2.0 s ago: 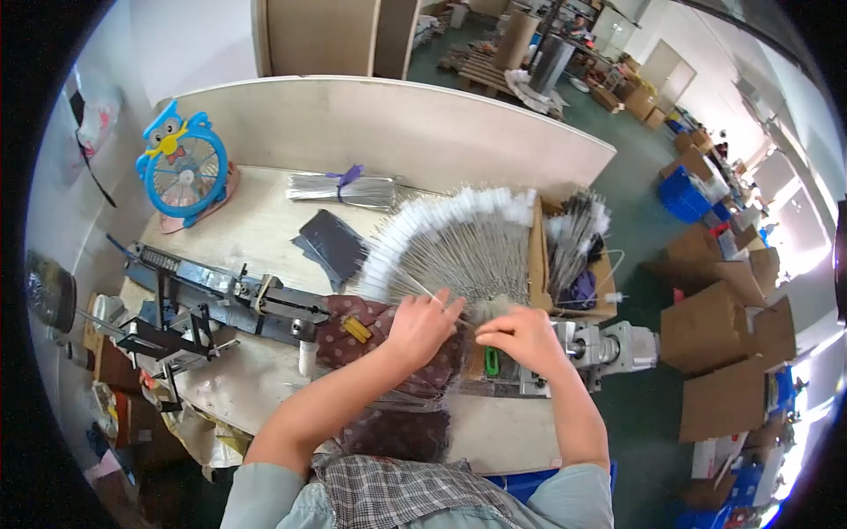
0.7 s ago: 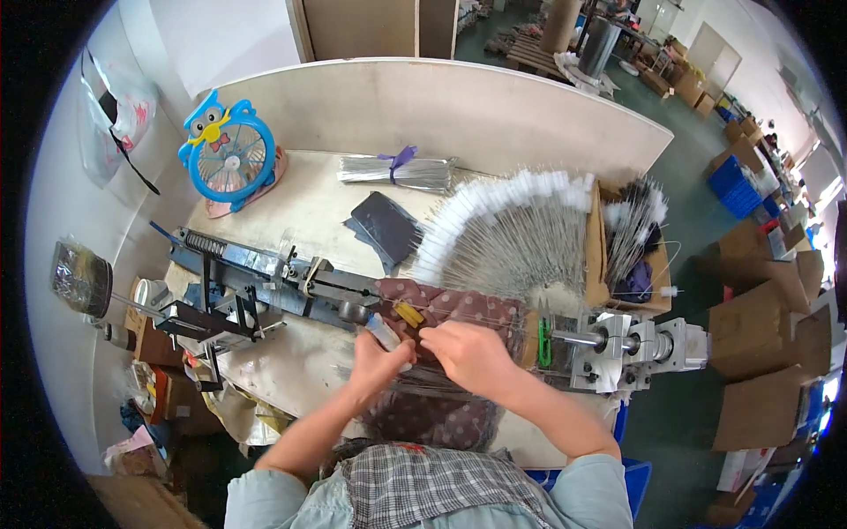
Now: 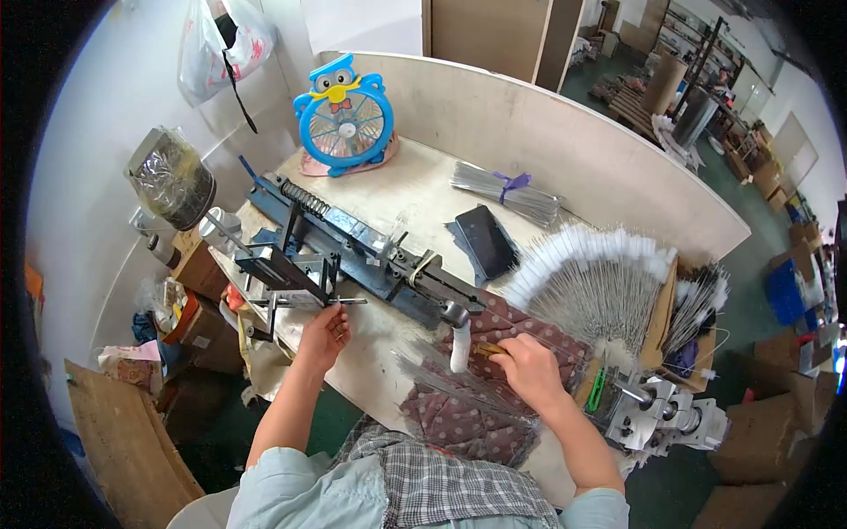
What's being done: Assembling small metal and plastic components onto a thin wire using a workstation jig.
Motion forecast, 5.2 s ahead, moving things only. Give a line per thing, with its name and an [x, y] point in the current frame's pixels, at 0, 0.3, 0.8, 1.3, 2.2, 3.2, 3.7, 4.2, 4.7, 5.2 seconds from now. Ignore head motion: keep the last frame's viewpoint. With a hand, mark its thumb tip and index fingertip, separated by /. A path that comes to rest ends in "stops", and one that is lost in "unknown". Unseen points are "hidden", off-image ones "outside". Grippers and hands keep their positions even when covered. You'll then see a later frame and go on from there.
small brass comb tool: [490, 349] [525, 345] [540, 357] [511, 313] hidden [503, 320] [504, 326] [503, 321] [502, 324] [495, 337]
white bristle tuft: hidden hidden [533, 333] [498, 315] [495, 312] [500, 317] [504, 323] stops
left hand: [332, 303]/[341, 310] [404, 331]/[408, 336] [524, 338]/[528, 342] [492, 321]/[498, 329] [488, 321]/[494, 327] [479, 315]/[493, 321] [488, 326]/[496, 327] [495, 324]/[497, 318] [462, 312]/[493, 319] [457, 343]/[465, 336]
right hand: [496, 357]/[503, 348] [537, 353]/[542, 338] [551, 362]/[554, 347] [518, 319]/[519, 313] [508, 334]/[512, 317] [508, 337]/[514, 317] [507, 338]/[514, 317] [512, 339]/[518, 321] [525, 349]/[532, 338] [553, 378]/[553, 368]

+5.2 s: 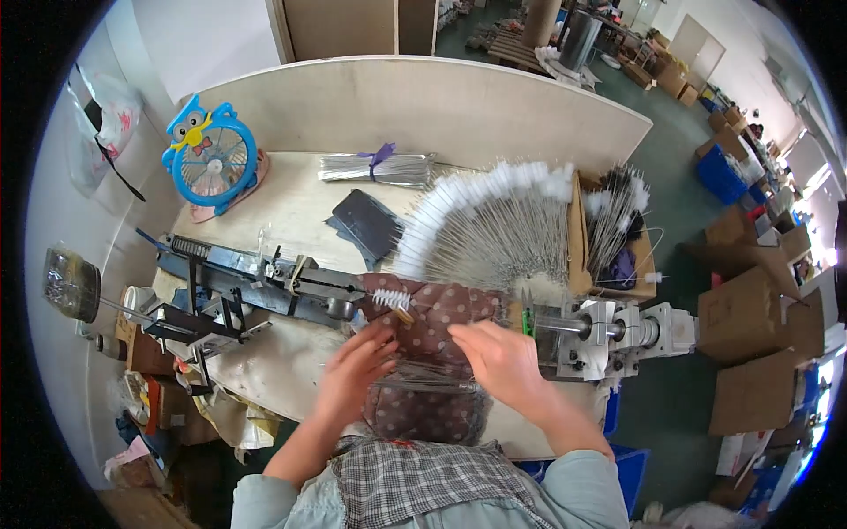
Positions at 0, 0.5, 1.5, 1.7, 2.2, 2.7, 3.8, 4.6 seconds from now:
small brass comb tool: [401, 313] [401, 313] [401, 313] [401, 313] [401, 313] [401, 313] hidden [415, 340]
white-wrapped clamp handle: [359, 321] [359, 321] [324, 330] [325, 329] [325, 329] [325, 329] [358, 332] [367, 339]
thin wire brush stem: hidden hidden [434, 370] [507, 316] [516, 294] [377, 298] [398, 309] [398, 309]
left hand: [358, 338]/[369, 327] [172, 374]/[185, 376] [309, 334]/[348, 354] [383, 374]/[404, 396] [497, 305]/[495, 303] [364, 357]/[367, 350] [381, 347]/[374, 341] [260, 340]/[263, 342]
right hand: [463, 342]/[458, 332] [483, 374]/[482, 369] [509, 374]/[503, 359] [583, 324]/[578, 315] [528, 301]/[530, 291] [392, 310]/[396, 305] [394, 325]/[399, 319] [434, 343]/[433, 330]

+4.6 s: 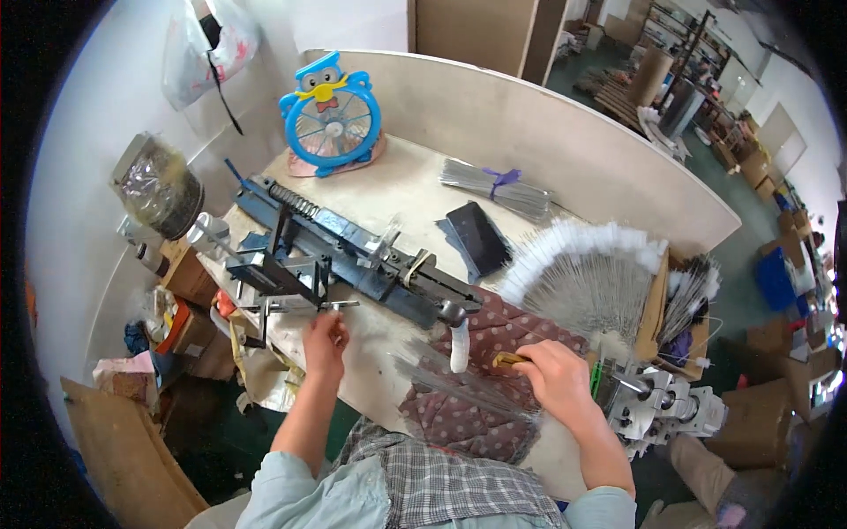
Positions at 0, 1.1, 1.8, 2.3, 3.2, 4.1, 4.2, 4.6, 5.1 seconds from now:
small brass comb tool: [508, 360] [500, 305] [501, 322] [499, 321] [496, 319] [498, 321] [495, 318] [499, 315] [486, 322]
white bristle tuft: hidden [528, 322] [501, 320] [527, 324] [512, 325] [512, 327] [508, 323] [514, 316] [582, 352]
left hand: [332, 313]/[336, 316] [483, 318]/[487, 323] [465, 309]/[491, 315] [483, 320]/[486, 320] [482, 321]/[491, 320] [476, 318]/[486, 319] [480, 319]/[488, 321] [468, 312]/[485, 314] [447, 303]/[458, 301]
right hand: [521, 367]/[525, 355] [512, 316]/[518, 301] [488, 327]/[500, 303] [502, 333]/[503, 318] [506, 330]/[513, 309] [500, 330]/[507, 312] [501, 333]/[508, 314] [506, 333]/[513, 312] [509, 344]/[513, 332]

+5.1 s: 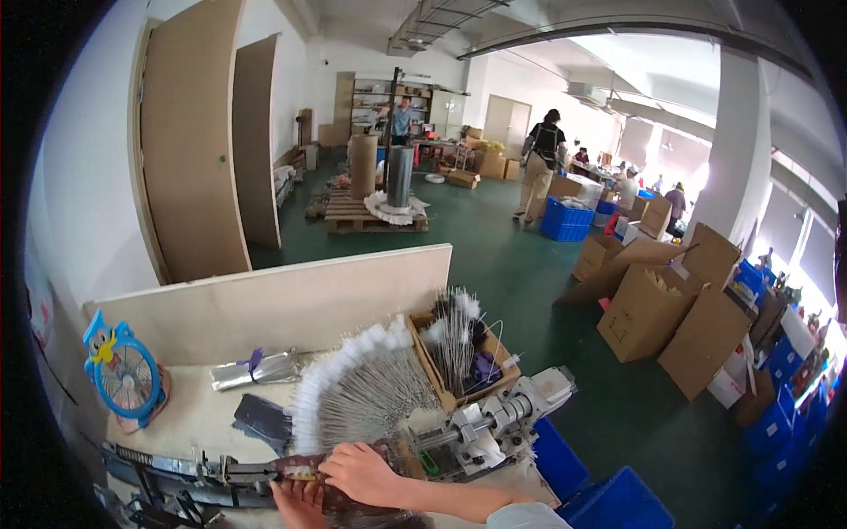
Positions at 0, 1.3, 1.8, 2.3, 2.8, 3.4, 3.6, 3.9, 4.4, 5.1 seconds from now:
small brass comb tool: [304, 476] [314, 476] [314, 476] [314, 476] [314, 476] [314, 476] [314, 476] [314, 476] [314, 476] [318, 495]
white-wrapped clamp handle: hidden hidden [255, 499] [280, 507] [280, 507] [280, 507] [245, 506] [303, 502] [294, 497] [296, 505]
thin wire brush stem: hidden [356, 459] [356, 459] [325, 478] hidden hidden hidden hidden hidden hidden
thin wire brush stem: hidden hidden [366, 516] [380, 426] [361, 429] [288, 474] [279, 473] [294, 471] [322, 467] [322, 467]
left hand: [266, 480]/[284, 472] [285, 510]/[292, 502] [242, 486]/[268, 496] [394, 462]/[390, 454] [382, 453]/[380, 447] [350, 513]/[354, 512] [260, 509]/[281, 513] [295, 495]/[304, 513] [315, 499]/[312, 501] outside
right hand: [329, 481]/[325, 471] [404, 513]/[400, 508] [428, 503]/[420, 495] [412, 432]/[407, 425] [404, 432]/[403, 426] [324, 476]/[323, 471] [289, 478]/[290, 474] [291, 475]/[291, 471] [334, 491]/[326, 484] [328, 498]/[331, 488]

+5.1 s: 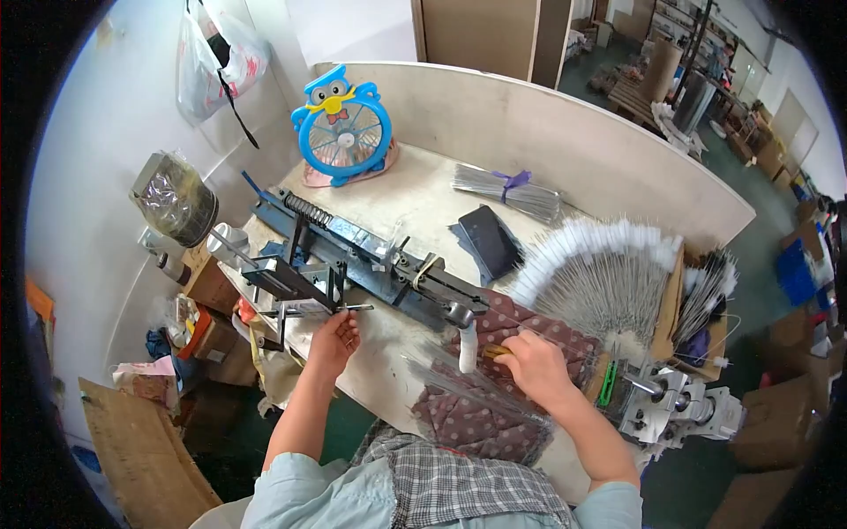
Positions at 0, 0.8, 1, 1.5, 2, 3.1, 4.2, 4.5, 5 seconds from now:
small brass comb tool: [496, 350] [560, 343] [553, 359] [516, 317] [512, 324] [509, 318] [508, 323] [495, 320] [504, 332]
white bristle tuft: hidden [566, 340] [569, 332] [517, 318] [507, 315] [513, 317] [533, 319] [554, 338] [554, 338]
left hand: [340, 309]/[351, 316] [538, 343]/[543, 348] [530, 335]/[536, 340] [497, 320]/[505, 330] [481, 312]/[504, 317] [499, 320]/[502, 325] [484, 311]/[497, 322] [454, 307]/[483, 311] [384, 324]/[391, 312]
right hand: [501, 358]/[512, 351] [572, 349]/[573, 338] [567, 364]/[570, 350] [522, 320]/[525, 314] [506, 327]/[515, 306] [517, 332]/[526, 313] [541, 349]/[544, 344] [533, 351]/[538, 342] [534, 408]/[539, 403]

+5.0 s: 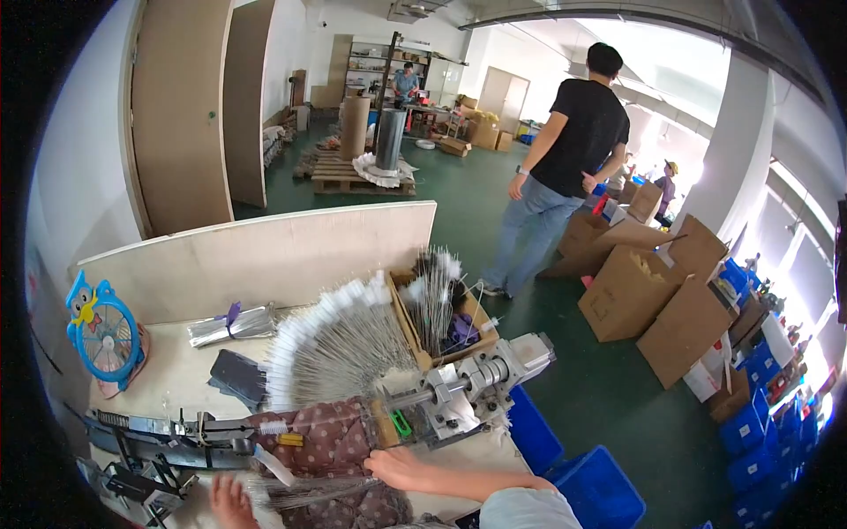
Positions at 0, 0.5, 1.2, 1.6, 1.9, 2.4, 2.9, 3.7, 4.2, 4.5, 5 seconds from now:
small brass comb tool: [290, 439] [290, 439] [290, 439] [290, 439] [290, 439] [290, 439] [290, 439] [290, 439] [290, 438] [306, 449] [309, 448]
white-wrapped clamp handle: [274, 466] [274, 466] [236, 452] [224, 458] [224, 458] [224, 458] [224, 458] [275, 463] [265, 462] [271, 466] [271, 466]
thin wire brush stem: hidden hidden hidden hidden hidden [341, 394] [294, 408] [226, 430] [250, 427] stops
left hand: [220, 489]/[219, 477] outside [229, 439]/[250, 442] [328, 473]/[332, 467] [375, 416]/[373, 408] [344, 428]/[342, 412] [291, 485]/[289, 478] [288, 459]/[283, 479] [296, 467]/[280, 462] [207, 488]/[217, 489] [204, 493]/[210, 494]
right hand: [374, 474]/[375, 468] [377, 470]/[373, 467] [389, 468]/[380, 463] [449, 397]/[447, 394] [389, 398]/[387, 393] [370, 405]/[369, 401] [359, 413]/[359, 408] [268, 431]/[268, 427] [301, 447]/[294, 435] [309, 455]/[307, 444] [321, 445]/[308, 436]

